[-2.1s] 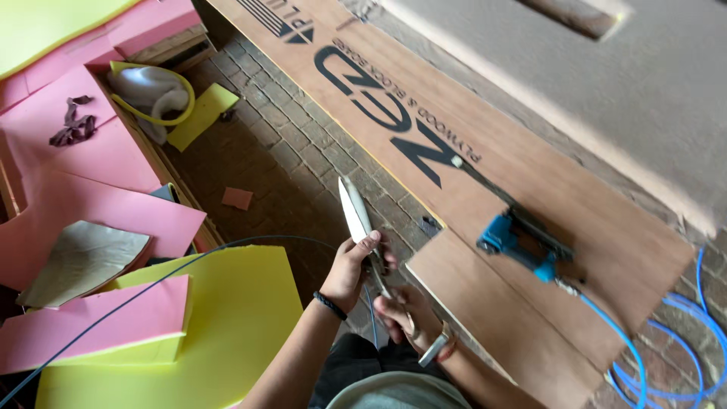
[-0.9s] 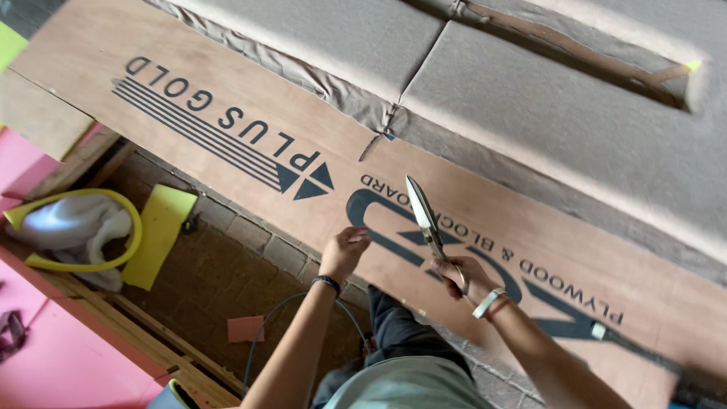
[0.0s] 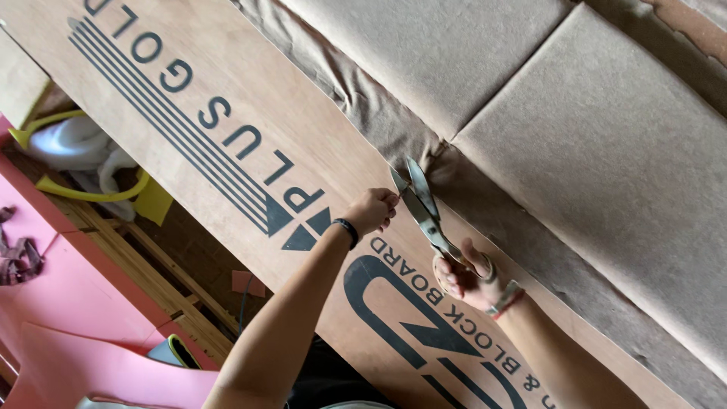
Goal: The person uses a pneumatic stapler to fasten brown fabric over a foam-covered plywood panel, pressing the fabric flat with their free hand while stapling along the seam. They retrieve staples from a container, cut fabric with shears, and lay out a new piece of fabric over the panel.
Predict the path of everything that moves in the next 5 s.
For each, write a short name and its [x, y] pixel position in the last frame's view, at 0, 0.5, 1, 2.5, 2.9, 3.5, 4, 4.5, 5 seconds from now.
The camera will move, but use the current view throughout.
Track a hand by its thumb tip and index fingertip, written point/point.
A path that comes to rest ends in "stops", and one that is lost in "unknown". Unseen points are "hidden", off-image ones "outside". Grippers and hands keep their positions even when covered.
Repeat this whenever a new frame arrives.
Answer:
large metal shears: [432, 227] [442, 258] [448, 199] [447, 230] [471, 390] outside outside outside outside
small brown fabric scrap: [400, 193] [367, 201] [372, 213] [371, 240] [387, 275] hidden hidden hidden hidden
left hand: [395, 197]/[398, 209] [360, 206]/[357, 208] [375, 218]/[374, 222] [384, 242]/[385, 235] [418, 288]/[430, 290] outside outside outside outside
right hand: [467, 240]/[448, 271] [445, 302]/[466, 313] [441, 228]/[468, 245] [428, 262]/[441, 282] [430, 407]/outside outside outside outside outside

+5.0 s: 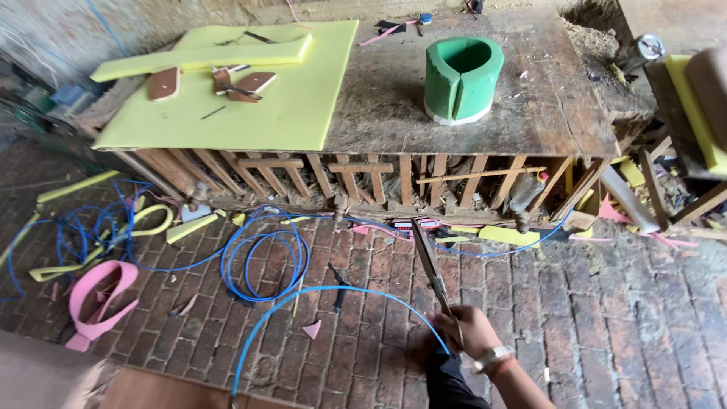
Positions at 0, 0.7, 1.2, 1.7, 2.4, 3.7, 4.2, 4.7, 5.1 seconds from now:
large metal shears: [435, 282] [410, 130] [397, 120] hidden hidden hidden hidden hidden hidden
blue pneumatic stapler: [230, 326] [289, 155] [320, 127] [285, 108] hidden hidden hidden hidden hidden
blue air hose: [352, 289] [382, 140] [382, 155] [348, 144] [348, 144] hidden hidden hidden hidden
left hand: [252, 365]/[240, 370] [317, 169]/[313, 162] [336, 153]/[342, 141] [282, 209]/[274, 208] outside outside outside outside outside
right hand: [432, 314]/[445, 334] [404, 150]/[411, 162] [395, 137]/[404, 140] [292, 130]/[289, 127] outside outside outside outside outside

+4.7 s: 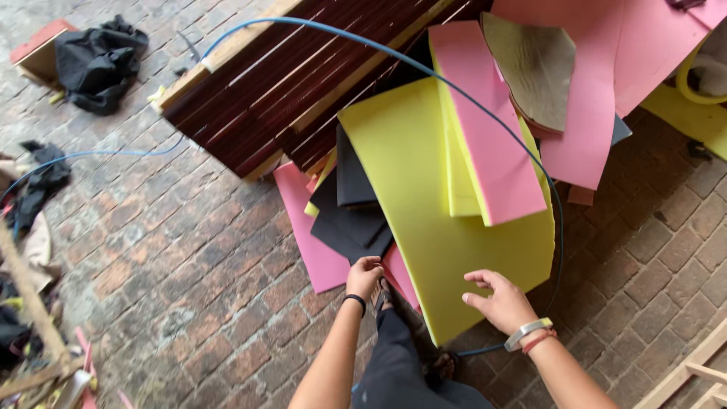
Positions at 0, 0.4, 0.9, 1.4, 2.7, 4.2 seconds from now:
large yellow foam sheet: [443, 233] [443, 233] [501, 187] [557, 182] [456, 205] [470, 258]
blue and tan fabric piece: hidden hidden hidden hidden [379, 95] [119, 328]
left hand: [383, 263]/[382, 253] [407, 236]/[379, 219] [492, 226]/[490, 191] [371, 217]/[357, 209] [378, 97]/[378, 111] unknown
right hand: [465, 296]/[468, 277] [435, 268]/[445, 247] [498, 216]/[514, 189] [561, 182]/[574, 163] [462, 228]/[460, 230] [319, 107]/[282, 126]

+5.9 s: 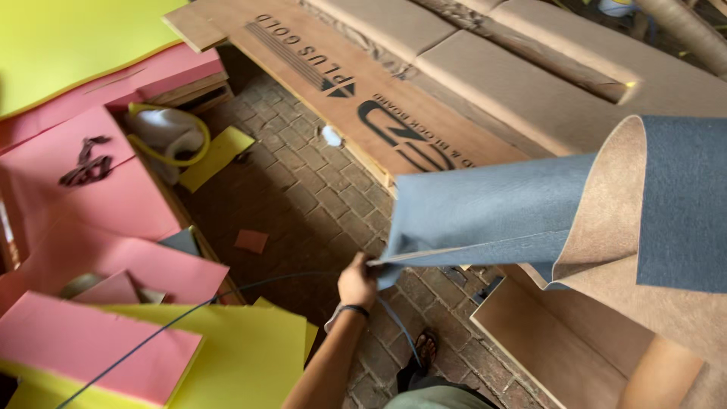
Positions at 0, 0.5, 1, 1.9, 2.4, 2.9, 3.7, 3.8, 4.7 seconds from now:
blue and tan fabric piece: [545, 216] [461, 180] [519, 200] [497, 208] [532, 188] [478, 174] [419, 158] [422, 155] [421, 144]
left hand: [374, 264]/[373, 255] [427, 66]/[428, 61] [504, 154]/[520, 134] [408, 206]/[422, 184] [505, 182]/[503, 177] unknown

